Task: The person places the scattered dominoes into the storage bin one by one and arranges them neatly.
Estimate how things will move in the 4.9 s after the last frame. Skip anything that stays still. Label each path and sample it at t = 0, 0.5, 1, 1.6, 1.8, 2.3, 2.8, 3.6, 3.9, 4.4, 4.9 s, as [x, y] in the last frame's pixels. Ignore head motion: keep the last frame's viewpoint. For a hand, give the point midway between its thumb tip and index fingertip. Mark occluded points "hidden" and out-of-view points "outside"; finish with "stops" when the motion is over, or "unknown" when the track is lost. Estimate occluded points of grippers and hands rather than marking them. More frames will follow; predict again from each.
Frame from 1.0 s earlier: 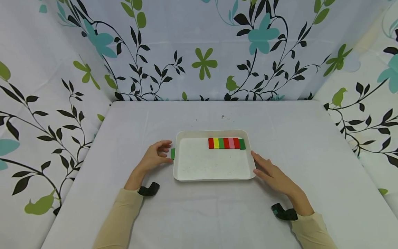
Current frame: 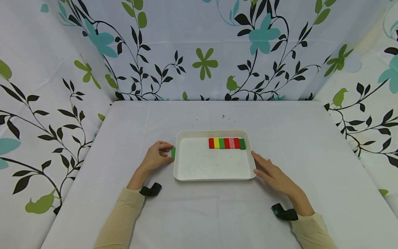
green domino: [173, 153] [171, 149] [166, 143] [183, 125] [192, 125] [202, 131] [205, 137] [206, 142] stops
left hand: [171, 153] [168, 150] [162, 143] [179, 126] [188, 126] [198, 131] [201, 137] [202, 142] stops

